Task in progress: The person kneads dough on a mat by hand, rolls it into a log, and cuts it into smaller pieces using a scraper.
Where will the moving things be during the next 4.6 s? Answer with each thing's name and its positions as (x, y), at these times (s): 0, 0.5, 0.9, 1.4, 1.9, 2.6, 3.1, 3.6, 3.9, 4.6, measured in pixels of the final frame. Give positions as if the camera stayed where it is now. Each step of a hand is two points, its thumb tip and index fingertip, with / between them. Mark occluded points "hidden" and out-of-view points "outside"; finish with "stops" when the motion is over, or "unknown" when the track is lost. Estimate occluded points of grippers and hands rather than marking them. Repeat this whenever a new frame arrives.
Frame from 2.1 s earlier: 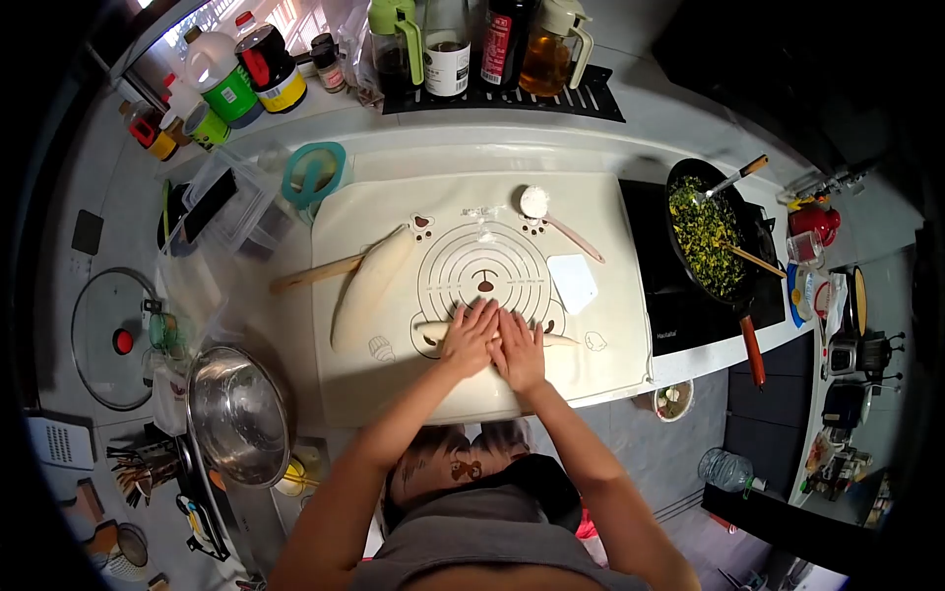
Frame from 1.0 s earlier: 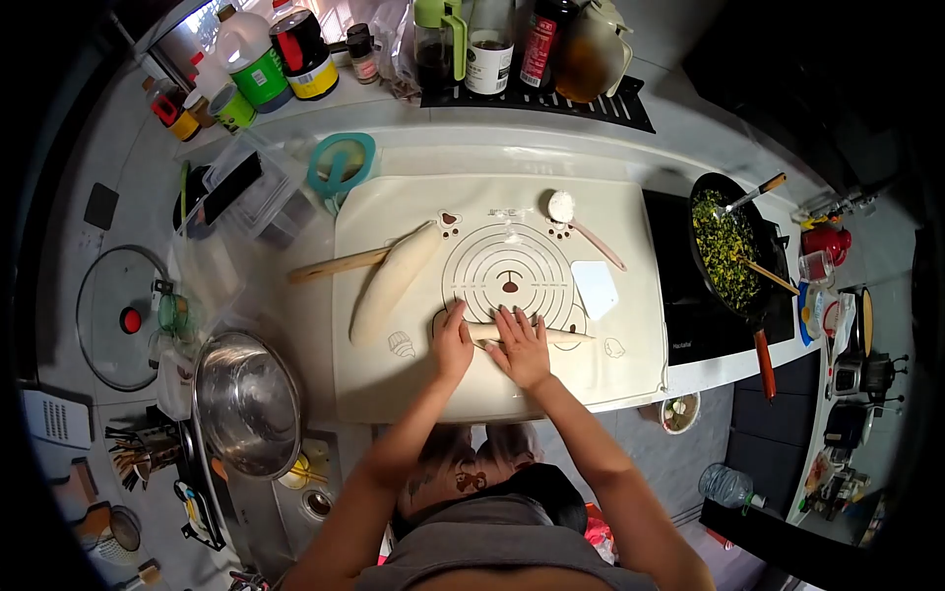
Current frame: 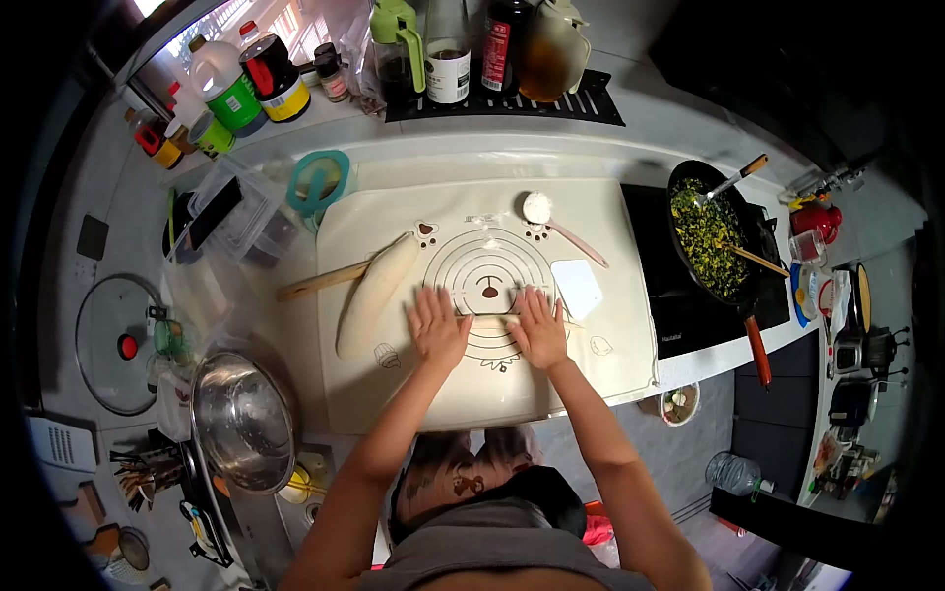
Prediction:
thin dough log: (492, 322) (503, 335) (504, 335) (497, 318) (498, 323) (500, 340) (502, 338) (488, 328) stops
left hand: (468, 319)/(450, 289) (522, 374)/(509, 330) (508, 369)/(497, 330) (537, 328)/(524, 289) (538, 340)/(516, 299) (545, 358)/(540, 321) (503, 353)/(498, 320) (467, 339)/(447, 305) (456, 333)/(436, 296) (474, 339)/(464, 305)
right hand: (510, 326)/(519, 293) (518, 364)/(520, 330) (525, 363)/(529, 329) (522, 315)/(534, 284) (533, 334)/(538, 300) (557, 351)/(576, 325) (527, 352)/(539, 322) (480, 346)/(482, 313) (486, 341)/(490, 306) (460, 343)/(470, 304)

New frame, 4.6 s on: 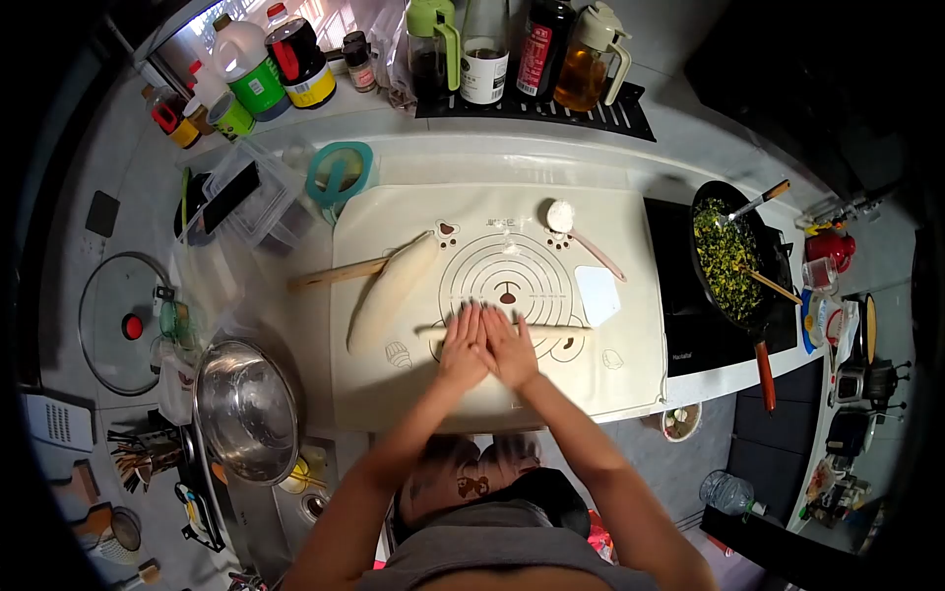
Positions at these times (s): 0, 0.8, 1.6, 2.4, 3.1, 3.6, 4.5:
thin dough log: (505, 332) (505, 316) (514, 326) (510, 358) (510, 356) (512, 337) (507, 373)
left hand: (489, 344)/(481, 309) (470, 318)/(456, 285) (513, 316)/(499, 284) (470, 390)/(458, 356) (487, 377)/(482, 344) (473, 336)/(456, 303) (473, 399)/(476, 368)
right hand: (475, 347)/(487, 309) (511, 304)/(527, 275) (537, 313)/(551, 283) (564, 377)/(570, 347) (538, 363)/(541, 331) (544, 328)/(555, 297) (532, 393)/(529, 369)

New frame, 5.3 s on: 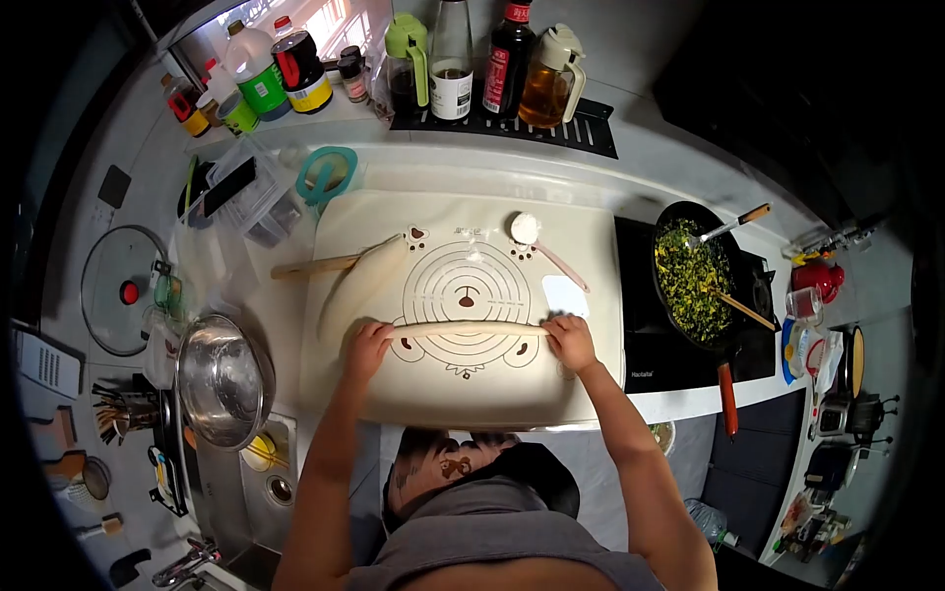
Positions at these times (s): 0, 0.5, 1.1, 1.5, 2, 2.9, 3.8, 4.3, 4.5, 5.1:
thin dough log: (467, 329) (482, 329) (481, 338) (475, 338) (463, 334) (456, 335) (448, 330) (444, 335) (442, 335) (439, 328)
white plastic dough scraper: (565, 298) (564, 298) (554, 341) (540, 333) (546, 335) (527, 336) (510, 324) (518, 322) (501, 329) (510, 320)
left hand: (392, 341)/(392, 326) (520, 335)/(521, 313) (532, 348)/(535, 341) (525, 349)/(530, 342) (518, 333)/(514, 327) (509, 342)/(509, 335) (497, 329)/(497, 322) (488, 337)/(489, 329) (488, 338)/(487, 333) (474, 328)/(472, 321)
right hand: (548, 338)/(545, 326) (560, 311)/(586, 298) (553, 356)/(559, 354) (538, 349)/(545, 347) (544, 349)/(557, 337) (525, 350)/(538, 338) (510, 338)/(519, 329) (516, 334)/(525, 330) (502, 344)/(511, 337) (509, 331)/(522, 325)

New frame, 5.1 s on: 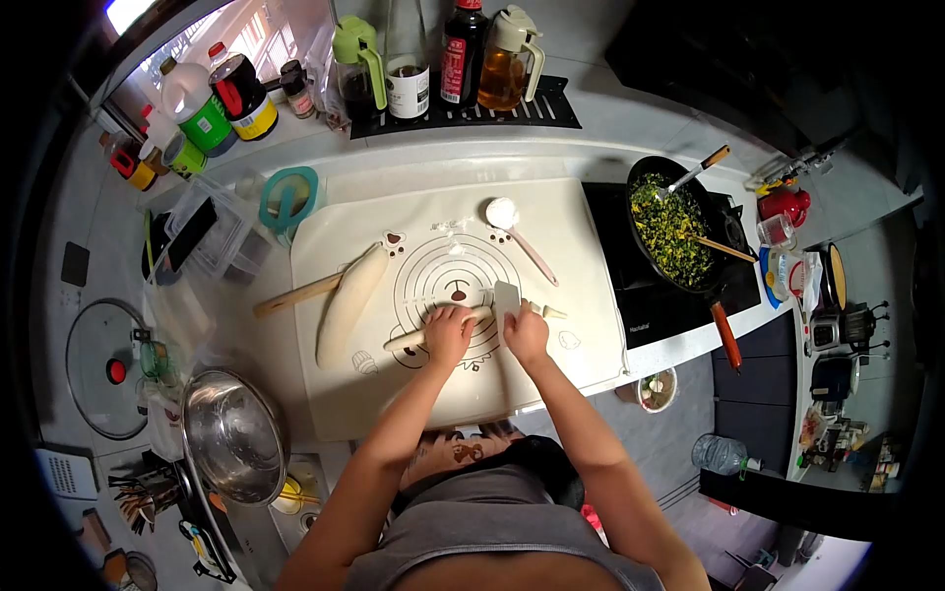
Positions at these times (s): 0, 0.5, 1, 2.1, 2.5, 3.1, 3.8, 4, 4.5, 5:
thin dough log: (439, 328) (428, 332) (426, 337) (412, 329) (413, 333) (410, 327) (406, 336) (402, 337) (400, 332) (384, 338)
white plastic dough scraper: (506, 304) (474, 306) (474, 313) (451, 305) (449, 316) (451, 307) (438, 310) (424, 322) (427, 314) (401, 322)
left hand: (472, 320)/(469, 313) (464, 320)/(465, 312) (460, 331)/(460, 322) (442, 325)/(440, 319) (439, 332)/(436, 326) (427, 327)/(422, 318) (420, 339)/(412, 326) (418, 337)/(411, 326) (406, 337)/(399, 328) (397, 339)/(394, 327)
right hand: (508, 315)/(518, 307) (480, 322)/(487, 313) (479, 327)/(487, 320) (455, 322)/(466, 313) (454, 332)/(462, 324) (453, 320)/(464, 308) (440, 324)/(450, 317) (428, 339)/(439, 327) (430, 327)/(441, 322) (406, 336)/(414, 329)

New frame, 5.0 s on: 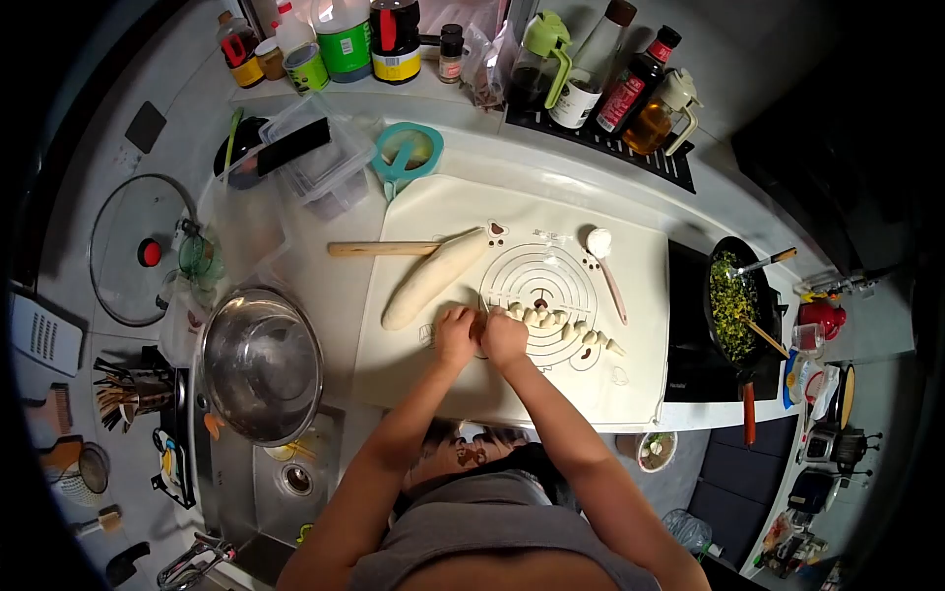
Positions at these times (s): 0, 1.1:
white plastic dough scraper: (483, 310) (574, 327)
left hand: (473, 325)/(475, 313) (488, 337)/(474, 311)
right hand: (483, 325)/(493, 321) (580, 331)/(592, 323)

